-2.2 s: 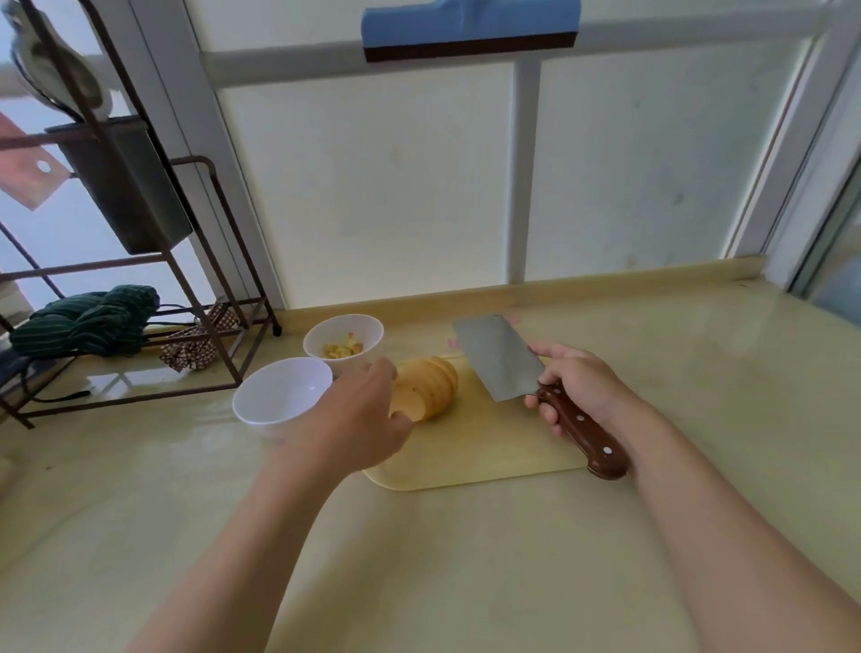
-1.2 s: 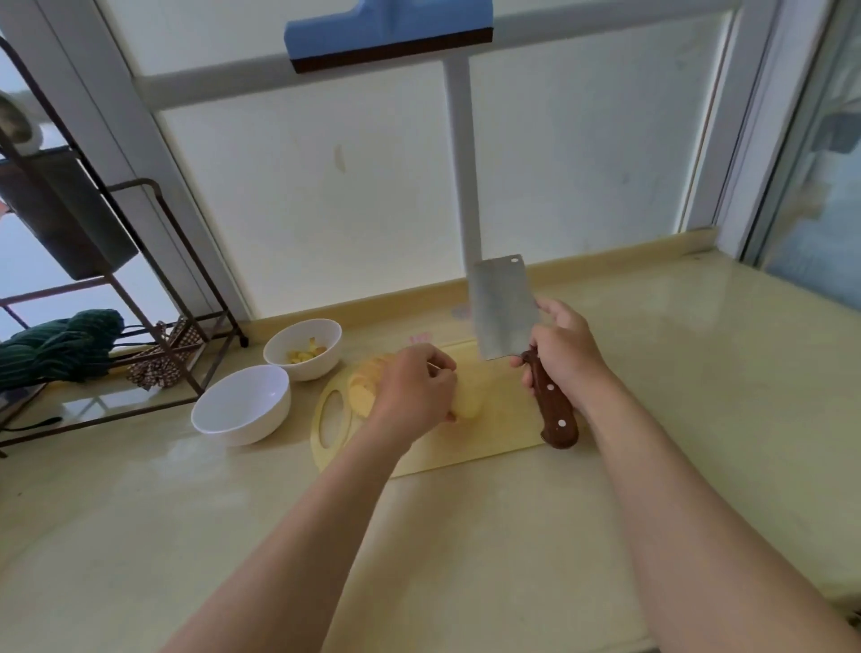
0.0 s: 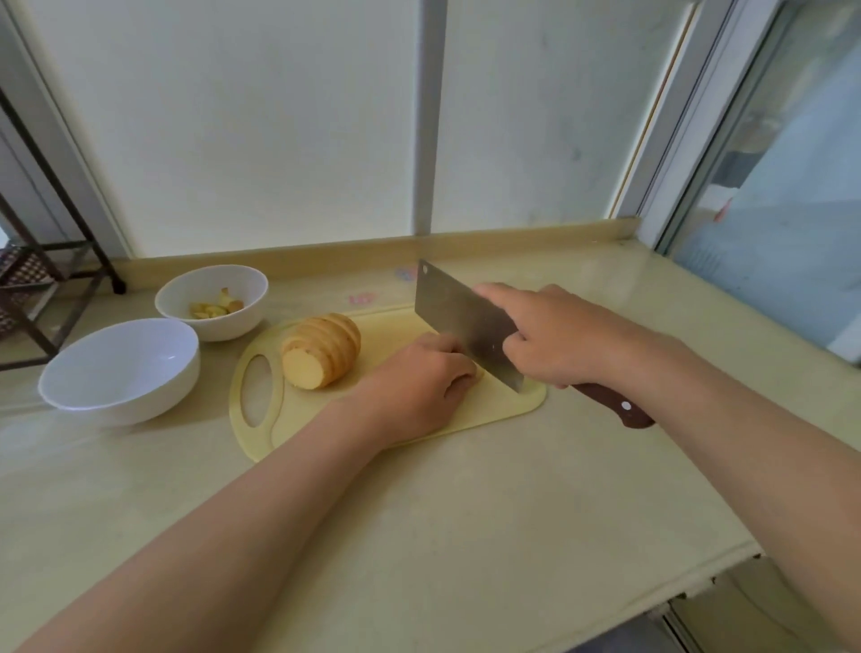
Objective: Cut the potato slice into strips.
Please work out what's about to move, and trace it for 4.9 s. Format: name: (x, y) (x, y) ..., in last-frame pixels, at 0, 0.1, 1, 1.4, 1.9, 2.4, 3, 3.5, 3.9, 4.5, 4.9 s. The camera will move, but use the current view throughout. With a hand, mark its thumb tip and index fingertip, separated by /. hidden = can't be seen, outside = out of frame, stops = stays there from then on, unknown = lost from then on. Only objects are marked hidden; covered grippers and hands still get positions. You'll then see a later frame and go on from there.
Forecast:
cleaver with brown handle: (478, 329) (477, 333) (443, 312) (460, 320) (467, 335) (478, 350) (447, 320) (455, 333) (465, 345) (433, 317) (524, 326)
left hand: (471, 375)/(469, 379) (469, 374)/(472, 376) (462, 378)/(472, 376) (454, 376)/(451, 388) (457, 374)/(459, 381) (457, 374)/(457, 379) (453, 376)/(461, 379) (449, 372)/(452, 381) (448, 372)/(447, 382) (443, 374)/(450, 378) (441, 370)/(439, 372)
right hand: (519, 330)/(468, 285) (517, 334)/(472, 283) (476, 329)/(433, 270) (507, 334)/(445, 269) (516, 348)/(449, 281) (523, 365)/(459, 295) (492, 345)/(442, 275) (502, 347)/(432, 272) (514, 364)/(453, 292) (478, 343)/(429, 269) (562, 344)/(531, 277)

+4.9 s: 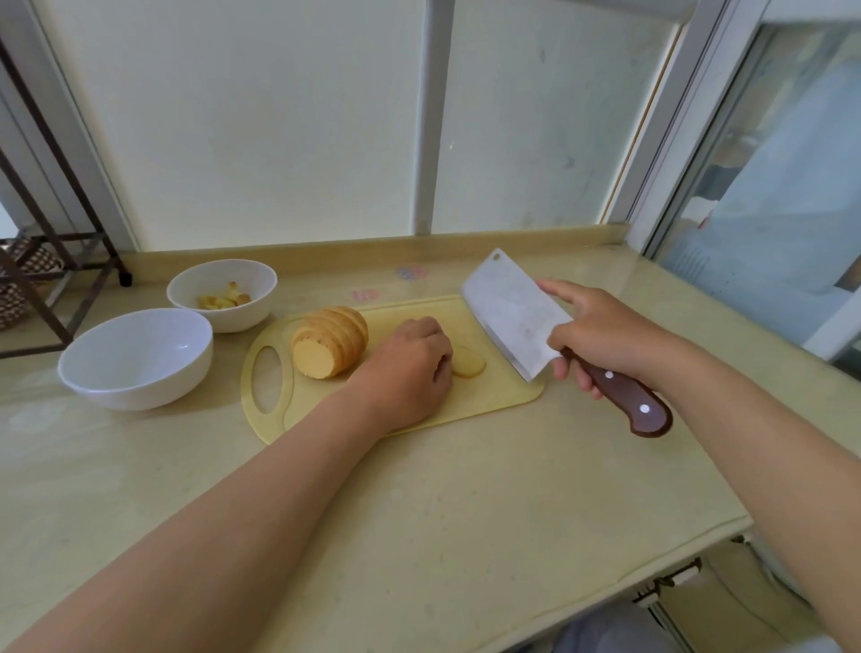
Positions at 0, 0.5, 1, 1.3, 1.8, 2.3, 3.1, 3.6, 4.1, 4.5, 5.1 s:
cleaver with brown handle: (525, 320) (518, 344) (519, 319) (519, 310) (522, 318) (516, 324) (504, 329) (502, 330) (493, 338) (495, 347) (472, 315)
small potato slice: (465, 361) (465, 361) (465, 361) (468, 361) (487, 360) (483, 361) (478, 363) (471, 374) stops
left hand: (446, 362)/(444, 364) (452, 362)/(452, 332) (446, 357)/(452, 344) (447, 366)/(460, 346) (454, 362)/(476, 354) (466, 367)/(470, 380) (469, 372)/(461, 372) (468, 376)/(456, 382) (469, 377)/(471, 381) (469, 376)/(474, 379) (456, 380)/(455, 389)
right hand: (560, 338)/(531, 275) (551, 363)/(528, 304) (557, 337)/(525, 309) (562, 334)/(537, 321) (544, 343)/(536, 336) (541, 350)/(528, 340) (548, 346)/(523, 334) (542, 348)/(512, 336) (541, 361)/(522, 347) (533, 373)/(501, 314) (513, 335)/(480, 263)

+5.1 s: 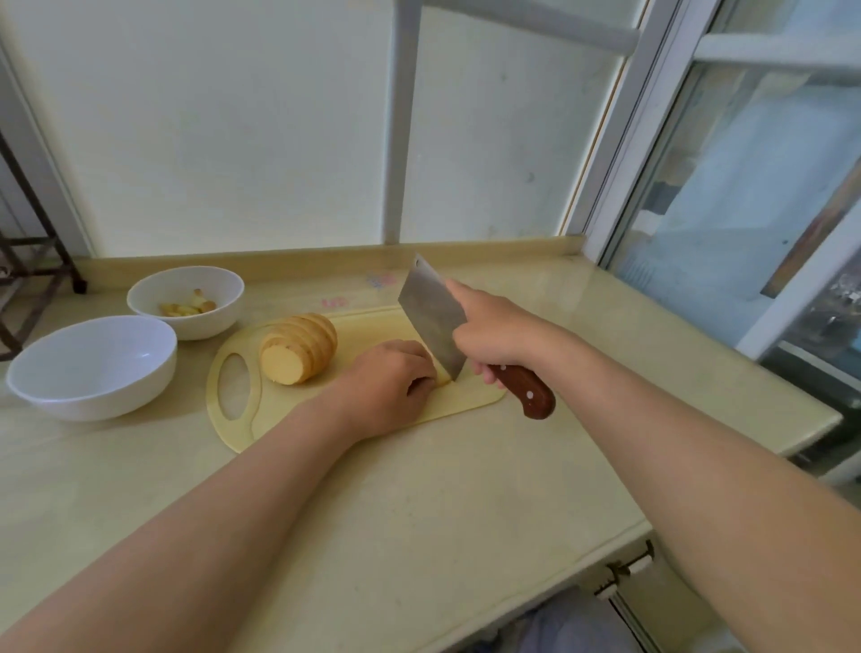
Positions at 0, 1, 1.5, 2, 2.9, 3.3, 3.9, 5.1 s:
cleaver with brown handle: (439, 320) (451, 357) (414, 312) (443, 342) (440, 359) (407, 315) (509, 366) (475, 376)
small potato slice: (441, 376) (441, 376) (441, 376) (441, 376) (441, 376) (441, 376) (441, 376) (449, 354)
left hand: (424, 383)/(423, 392) (428, 378)/(428, 392) (417, 381)/(418, 391) (413, 377)/(412, 388) (410, 374)/(414, 384) (409, 382)/(416, 389) (422, 376)/(418, 364) (408, 345)/(413, 348)
right hand: (477, 339)/(446, 271) (487, 377)/(445, 298) (446, 340)/(425, 267) (481, 358)/(444, 287) (477, 376)/(434, 300) (440, 341)/(412, 272) (537, 390)/(530, 332) (501, 389)/(487, 364)

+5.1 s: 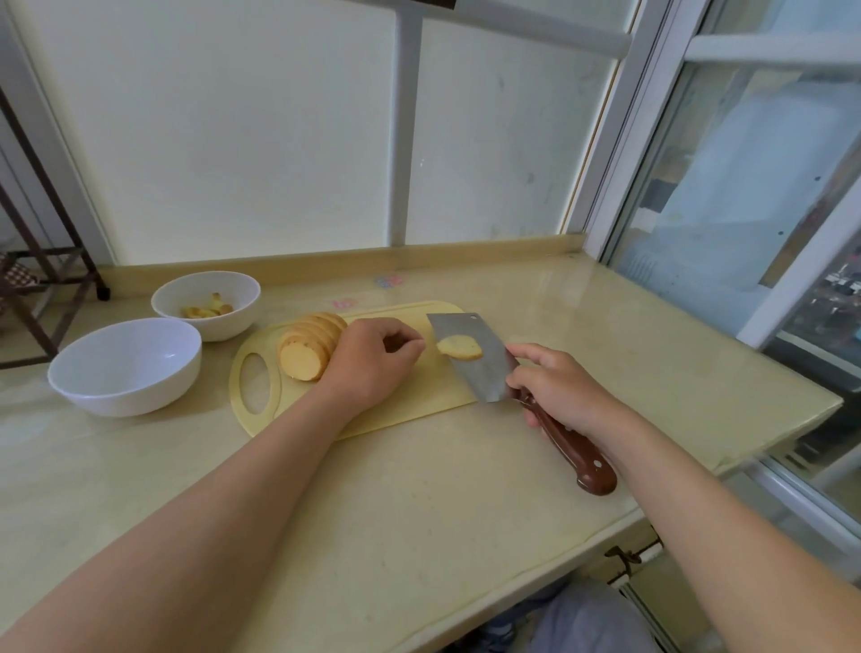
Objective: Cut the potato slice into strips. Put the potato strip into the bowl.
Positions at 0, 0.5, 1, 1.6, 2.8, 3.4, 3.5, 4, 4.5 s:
cleaver with brown handle: (484, 368) (417, 318) (279, 293) (253, 297) (260, 303) (254, 308) (259, 305) (268, 301) (308, 289)
small potato slice: (459, 347) (384, 291) (224, 272) (202, 270) hidden hidden hidden hidden hidden
left hand: (419, 341)/(424, 343) (331, 234)/(332, 223) (271, 282)/(190, 232) (242, 270)/(170, 262) (193, 285)/(165, 284) (205, 252)/(166, 281) (192, 272)/(162, 283) (224, 288)/(168, 281) (152, 288)/(157, 261)
right hand: (510, 380)/(495, 356) (451, 330)/(435, 293) (308, 285)/(284, 258) (286, 287)/(255, 263) (293, 290)/(264, 265) (282, 292)/(255, 249) (289, 289)/(260, 246) (297, 288)/(269, 249) (346, 280)/(307, 250)

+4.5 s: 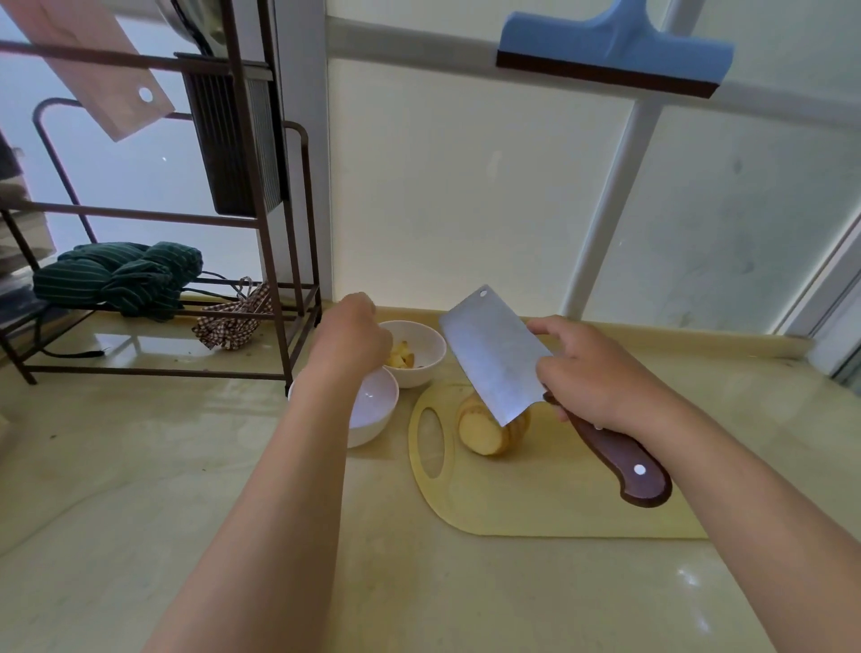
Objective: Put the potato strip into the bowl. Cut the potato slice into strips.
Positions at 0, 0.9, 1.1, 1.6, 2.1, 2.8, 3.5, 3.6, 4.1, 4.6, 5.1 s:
cleaver with brown handle: (504, 365) (552, 386) (553, 385) (553, 382) (626, 345) (643, 353) (689, 448) (688, 449) (683, 449) (687, 470) (644, 425)
round potato slice: (480, 432) hidden hidden (481, 424) (584, 424) (618, 480) (636, 483) stops
left hand: (366, 334)/(373, 309) (516, 459)/(490, 396) (506, 442)/(494, 391) (484, 435)/(472, 390) (594, 414)/(581, 397) (620, 487)/(608, 480) (643, 486)/(634, 477) (648, 488)/(640, 482) (652, 492)/(644, 488) (653, 489)/(640, 486) (624, 490)/(635, 492)
right hand: (548, 366)/(510, 326) (581, 412)/(570, 382) (582, 410)/(569, 380) (585, 408)/(568, 378) (640, 383)/(628, 358) (659, 391)/(649, 361) (741, 473)/(694, 432) (738, 477)/(700, 445) (729, 478)/(701, 449) (724, 504)/(671, 397) (680, 458)/(645, 368)

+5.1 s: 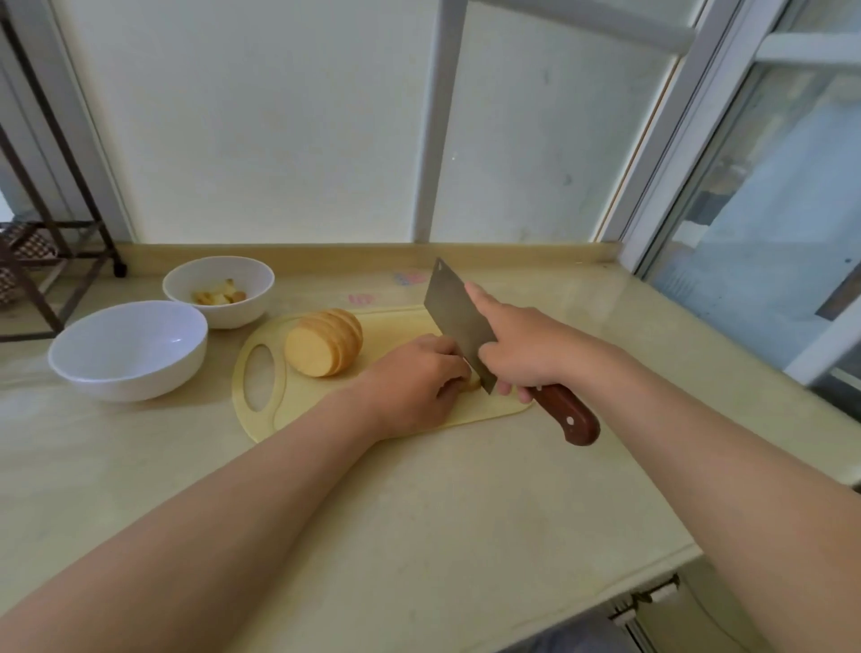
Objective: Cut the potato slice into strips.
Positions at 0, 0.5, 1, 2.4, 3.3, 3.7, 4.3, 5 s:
cleaver with brown handle: (465, 326) (482, 342) (484, 350) (466, 339) (473, 354) (455, 342) (468, 347) (473, 361)
right hand: (492, 349)/(465, 273) (511, 360)/(475, 281) (513, 368)/(476, 287) (498, 358)/(462, 279) (504, 373)/(466, 288) (489, 373)/(450, 290) (499, 364)/(466, 283) (500, 378)/(465, 293)

